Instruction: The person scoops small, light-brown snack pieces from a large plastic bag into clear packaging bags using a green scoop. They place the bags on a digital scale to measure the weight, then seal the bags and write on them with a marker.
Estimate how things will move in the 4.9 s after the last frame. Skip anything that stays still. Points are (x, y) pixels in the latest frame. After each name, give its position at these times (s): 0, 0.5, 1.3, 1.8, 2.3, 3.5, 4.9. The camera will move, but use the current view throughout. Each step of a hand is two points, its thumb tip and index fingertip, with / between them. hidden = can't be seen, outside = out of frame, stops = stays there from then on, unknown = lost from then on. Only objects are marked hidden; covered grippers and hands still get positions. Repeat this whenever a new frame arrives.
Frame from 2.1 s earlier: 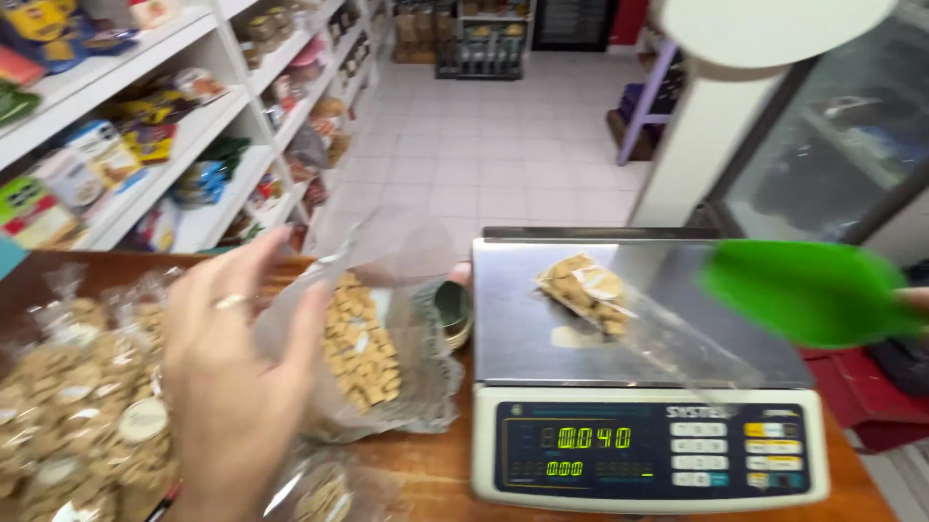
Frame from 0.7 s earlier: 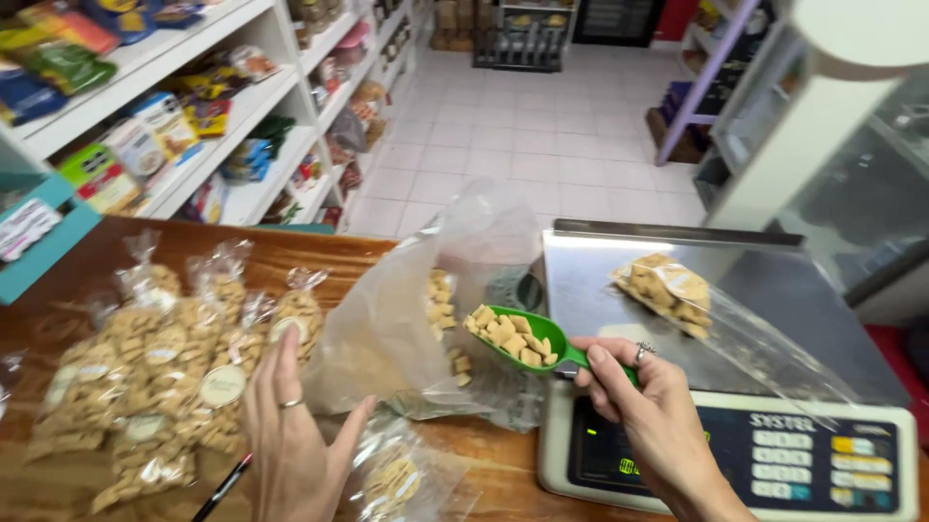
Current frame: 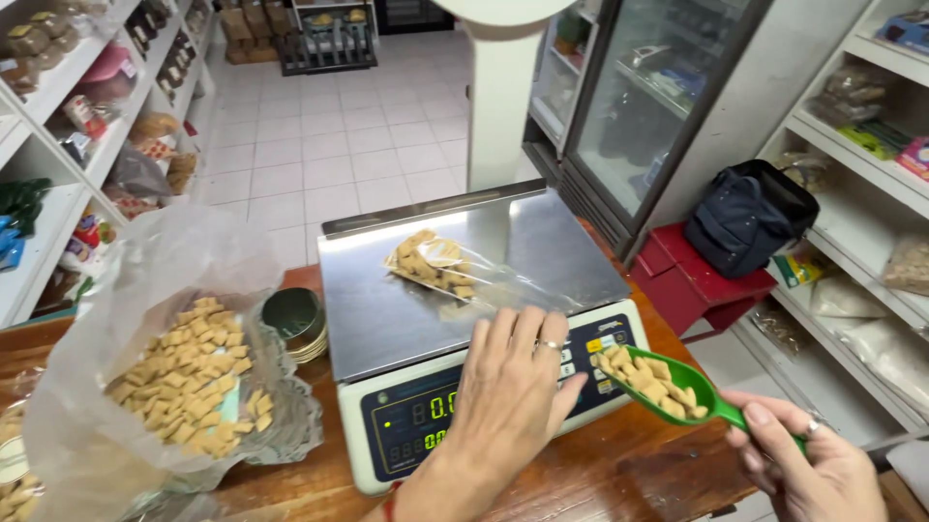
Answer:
green plastic scoop: (671, 389) (612, 340) (487, 241) (455, 323) hidden (227, 394) (559, 331)
small clear labeled bag of snack pieces: (447, 271) (449, 270) (383, 260) (391, 294) (391, 294) (391, 294) (426, 281)
left hand: (574, 368)/(554, 321) (548, 316)/(550, 312) (462, 199)/(461, 211) (21, 518)/outside outside outside (504, 326)/(506, 309)
right hand: (754, 418)/(726, 403) (675, 347)/(646, 341) (496, 219)/(505, 220) (541, 353)/(523, 325) (164, 415)/(142, 400) (296, 384)/(279, 385) (622, 332)/(596, 327)

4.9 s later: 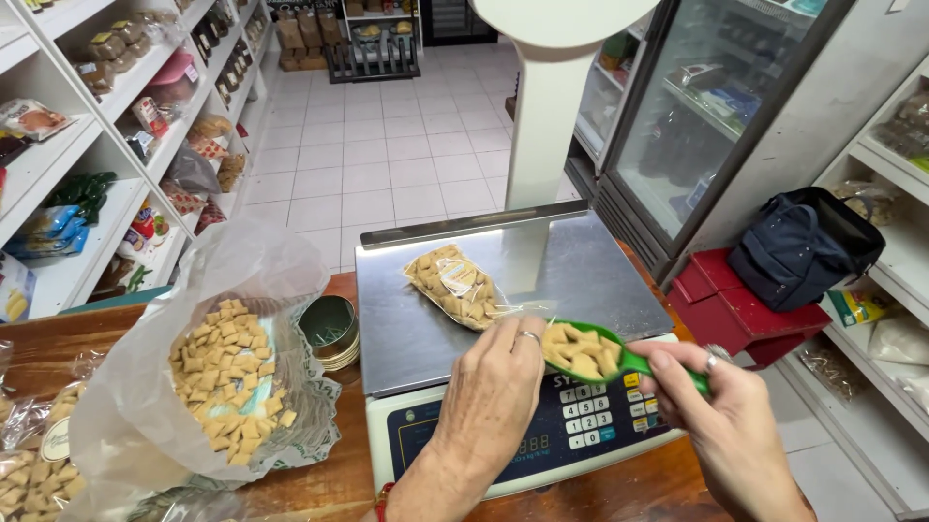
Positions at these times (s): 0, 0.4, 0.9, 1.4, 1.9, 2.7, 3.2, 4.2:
green plastic scoop: (592, 352) (475, 212) (562, 266) (380, 389) (311, 395) (226, 401) (272, 379) (589, 328)
small clear labeled bag of snack pieces: (459, 289) (463, 249) (432, 275) (484, 297) stops
left hand: (535, 343)/(538, 325) (443, 187)/(439, 202) (507, 268)/(508, 282) (38, 497)/outside (143, 520)/(52, 484) outside/(35, 496) outside outside/(145, 499)
right hand: (661, 360)/(633, 352) (479, 196)/(491, 226) (574, 272)/(571, 259) (424, 431)/(403, 410) (188, 424)/(196, 434) (214, 415)/(212, 404) (277, 400)/(265, 390) (644, 344)/(626, 329)

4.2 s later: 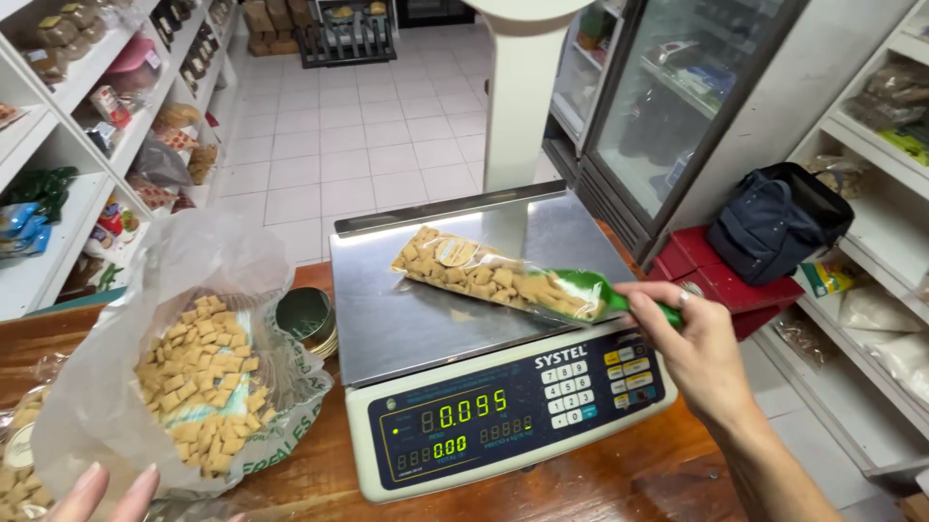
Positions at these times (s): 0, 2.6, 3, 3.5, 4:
green plastic scoop: (584, 296) (238, 392) (238, 392) hidden hidden
small clear labeled bag of snack pieces: (482, 274) (482, 274) (507, 261) (484, 210) (499, 217)
left hand: (166, 505)/(148, 478) (201, 471)/(147, 463) (446, 267)/(449, 197) (430, 119)/(472, 61) (505, 144)/(496, 93)
right hand: (639, 303)/(621, 291) (474, 331)/(498, 303) (576, 254)/(572, 257) (490, 105)/(506, 100) (526, 112)/(530, 117)

